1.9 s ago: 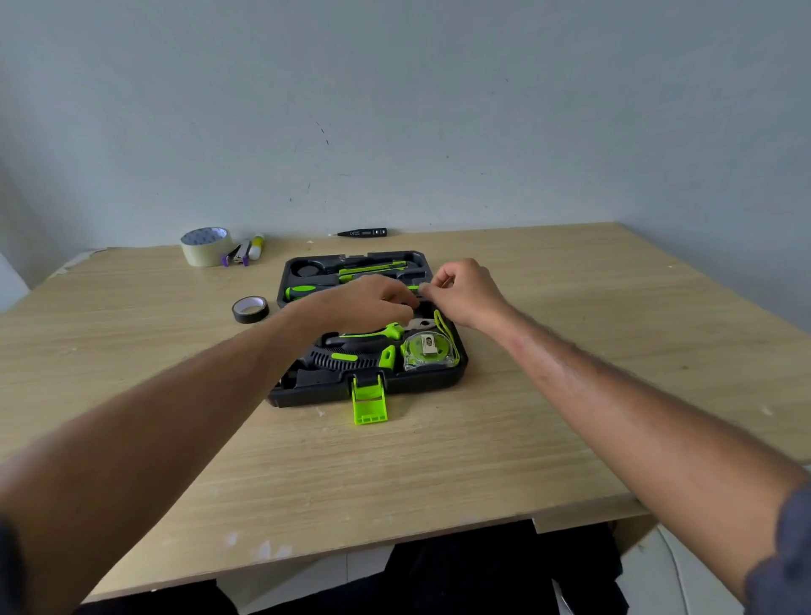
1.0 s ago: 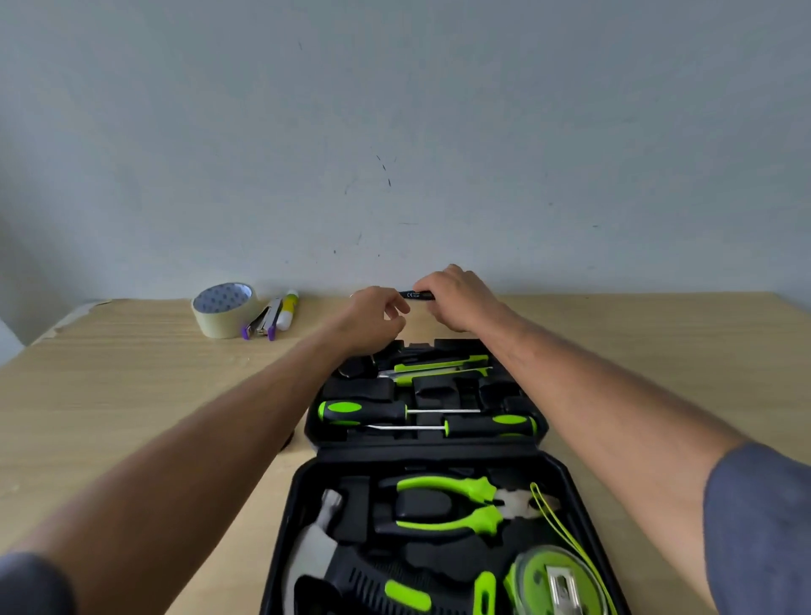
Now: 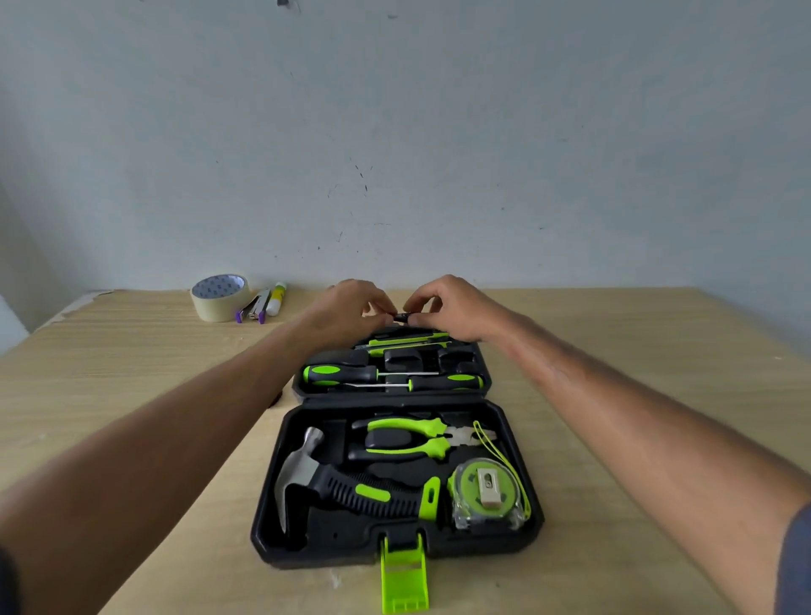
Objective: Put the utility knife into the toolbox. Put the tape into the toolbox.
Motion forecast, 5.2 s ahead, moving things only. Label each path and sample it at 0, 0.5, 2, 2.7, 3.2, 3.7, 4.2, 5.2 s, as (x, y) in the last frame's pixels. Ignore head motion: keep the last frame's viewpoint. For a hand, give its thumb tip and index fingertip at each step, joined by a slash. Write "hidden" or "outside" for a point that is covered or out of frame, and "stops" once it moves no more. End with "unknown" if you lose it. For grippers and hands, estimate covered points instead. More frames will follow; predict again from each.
slim black pen-shaped tool: (404, 317) (424, 361) (448, 382) stops
small black tape roll: (276, 398) (276, 398) (276, 398) (276, 398) (276, 398) (265, 391) (294, 336) (335, 336)
left hand: (389, 318)/(393, 313) (406, 358)/(410, 355) (426, 384)/(379, 334) (434, 388)/(370, 336) (314, 351)/(325, 346) (274, 399)/(275, 380) (303, 356)/(295, 317) (329, 332)/(321, 325)
right hand: (409, 319)/(405, 312) (435, 359)/(426, 351) (439, 385)/(460, 372) (446, 379)/(467, 374) (428, 365)/(452, 345) (383, 377)/(391, 369) (354, 356)/(355, 348) (337, 330)/(358, 326)

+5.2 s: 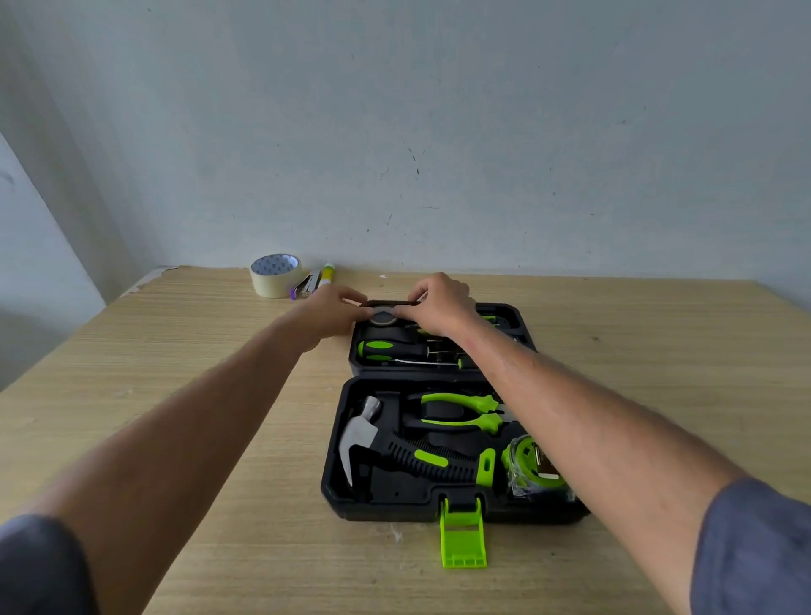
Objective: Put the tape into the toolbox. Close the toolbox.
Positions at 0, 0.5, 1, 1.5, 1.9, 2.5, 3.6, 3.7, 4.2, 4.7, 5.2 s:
small black tape roll: (383, 314) (382, 315) (382, 307) (382, 307) (385, 274) (362, 283) hidden hidden hidden hidden hidden
black toolbox with green latch: (450, 393) (450, 393) (450, 393) (447, 379) (446, 369) (442, 387) (457, 434) (458, 429) (464, 409) (466, 398) (471, 396)
left hand: (377, 311)/(369, 304) (372, 323)/(368, 313) (377, 331)/(373, 316) (386, 305)/(365, 313) (387, 278)/(379, 282) (363, 290)/(344, 262) (427, 438)/(423, 368) (429, 438)/(422, 363) (432, 410)/(423, 349) (435, 400)/(423, 342) (453, 406)/(429, 337)
right hand: (385, 309)/(405, 306) (377, 317)/(410, 305) (422, 309)/(441, 315) (439, 295)/(445, 293) (469, 306)/(468, 260) (467, 332)/(500, 261) (472, 471)/(479, 373) (475, 467)/(481, 372) (479, 472)/(470, 434) (479, 455)/(486, 438) (484, 404)/(487, 394)

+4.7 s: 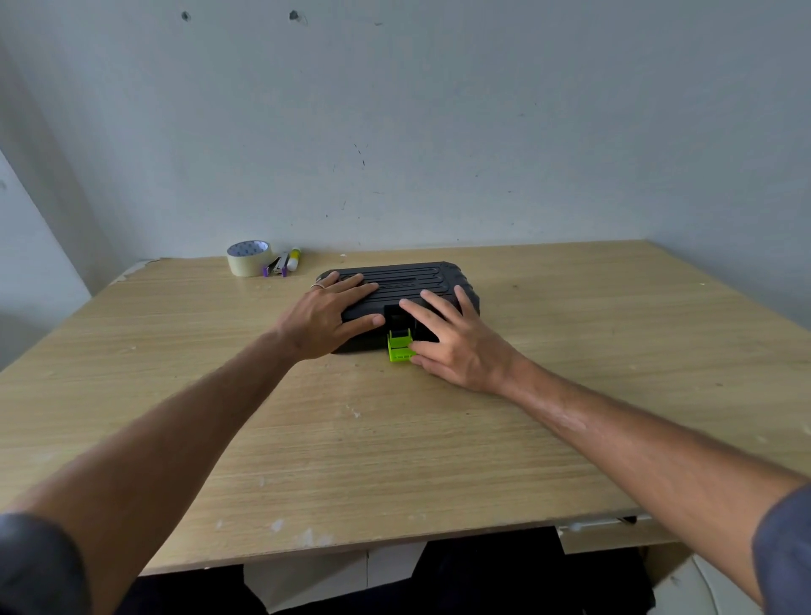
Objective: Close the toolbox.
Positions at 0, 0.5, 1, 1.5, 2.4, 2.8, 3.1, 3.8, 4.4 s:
black toolbox with green latch: (398, 306) (400, 302) (402, 300) (405, 297) (407, 297) (405, 297) (406, 297) (391, 273) (357, 248)
left hand: (380, 318)/(372, 285) (393, 320)/(377, 280) (405, 316)/(380, 282) (408, 317)/(383, 281) (409, 316)/(385, 279) (373, 279)/(345, 270) (367, 286)/(357, 286) (357, 262)/(348, 260) (338, 250)/(305, 231)
right hand: (416, 357)/(424, 350) (417, 319)/(420, 314) (415, 318)/(423, 289) (419, 314)/(425, 291) (413, 338)/(423, 287) (419, 306)/(449, 275) (445, 286)/(467, 279) (416, 266)/(437, 259) (367, 252)/(398, 232)

